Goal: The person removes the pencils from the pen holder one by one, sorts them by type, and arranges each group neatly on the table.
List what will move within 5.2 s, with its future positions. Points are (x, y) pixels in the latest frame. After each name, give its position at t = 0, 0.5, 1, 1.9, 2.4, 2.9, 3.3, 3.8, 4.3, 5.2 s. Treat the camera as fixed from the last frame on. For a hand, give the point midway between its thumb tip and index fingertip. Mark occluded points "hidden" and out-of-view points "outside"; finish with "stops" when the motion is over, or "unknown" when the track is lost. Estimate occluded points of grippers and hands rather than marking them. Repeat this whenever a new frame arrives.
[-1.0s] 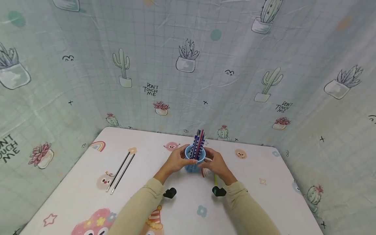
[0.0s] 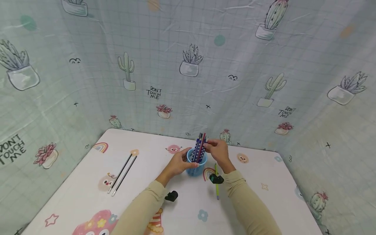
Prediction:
blue pencil with white dots: (202, 148) (215, 141) (225, 152) (225, 170) (225, 178) (223, 181) (221, 181) stops
right hand: (204, 143) (218, 129) (226, 137) (223, 155) (223, 162) (220, 167) (219, 168) (219, 169) (218, 164) (205, 158)

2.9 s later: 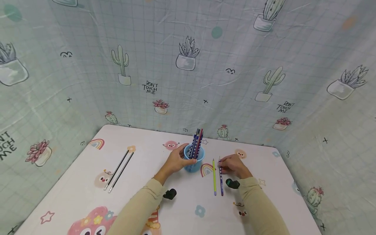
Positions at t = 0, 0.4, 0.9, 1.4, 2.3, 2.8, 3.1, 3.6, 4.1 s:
right hand: (218, 164) (217, 165) (217, 166) (216, 160) (203, 155) (195, 156) (192, 156) stops

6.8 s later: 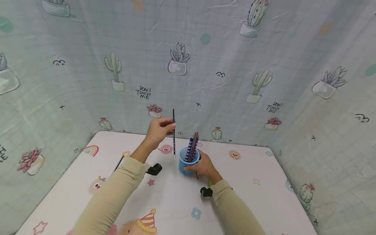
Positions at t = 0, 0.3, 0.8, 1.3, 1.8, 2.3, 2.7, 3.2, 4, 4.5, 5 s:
dark navy pencil: (174, 133) (161, 138) (142, 147) (132, 156) (125, 165) (123, 170) (120, 173) (119, 175) (118, 177) stops
left hand: (174, 123) (161, 128) (144, 137) (136, 145) (129, 155) (126, 163) (124, 167) (123, 169) (124, 164) (144, 155) (167, 151)

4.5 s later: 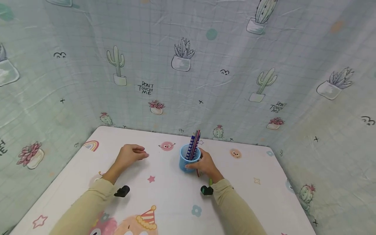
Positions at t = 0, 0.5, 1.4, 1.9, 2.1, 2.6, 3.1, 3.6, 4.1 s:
blue patterned pencil: hidden hidden hidden hidden hidden hidden (196, 146) (198, 143) (205, 137)
left hand: (145, 152) (169, 148) (188, 151) stops
right hand: (187, 158) (187, 158) (187, 157) (187, 157) (190, 156) (199, 146) (195, 142) (198, 138) (206, 130)

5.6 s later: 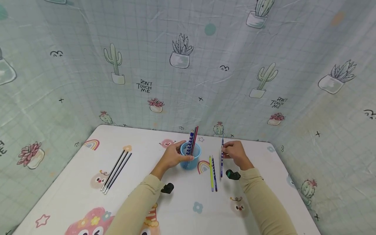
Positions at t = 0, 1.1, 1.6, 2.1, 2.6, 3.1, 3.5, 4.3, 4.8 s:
blue patterned pencil: (222, 159) (217, 169) (215, 171) (215, 164) stops
left hand: (188, 149) (188, 149) (188, 149) (188, 149) (189, 149) (188, 149) (188, 148) (193, 137) (202, 140)
right hand: (221, 148) (217, 163) (217, 165) (211, 157) (196, 155) (187, 153) stops

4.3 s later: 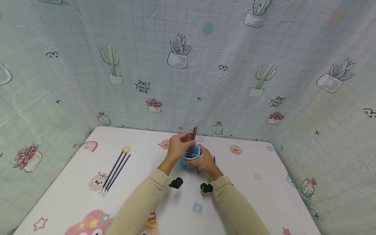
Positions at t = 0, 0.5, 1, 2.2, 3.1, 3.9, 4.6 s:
red striped pencil: (193, 140) (199, 142) (193, 137) (154, 141) (124, 168) (121, 172) (119, 174)
left hand: (191, 137) (201, 141) (195, 130) (156, 131) (129, 160) (126, 164) (127, 162)

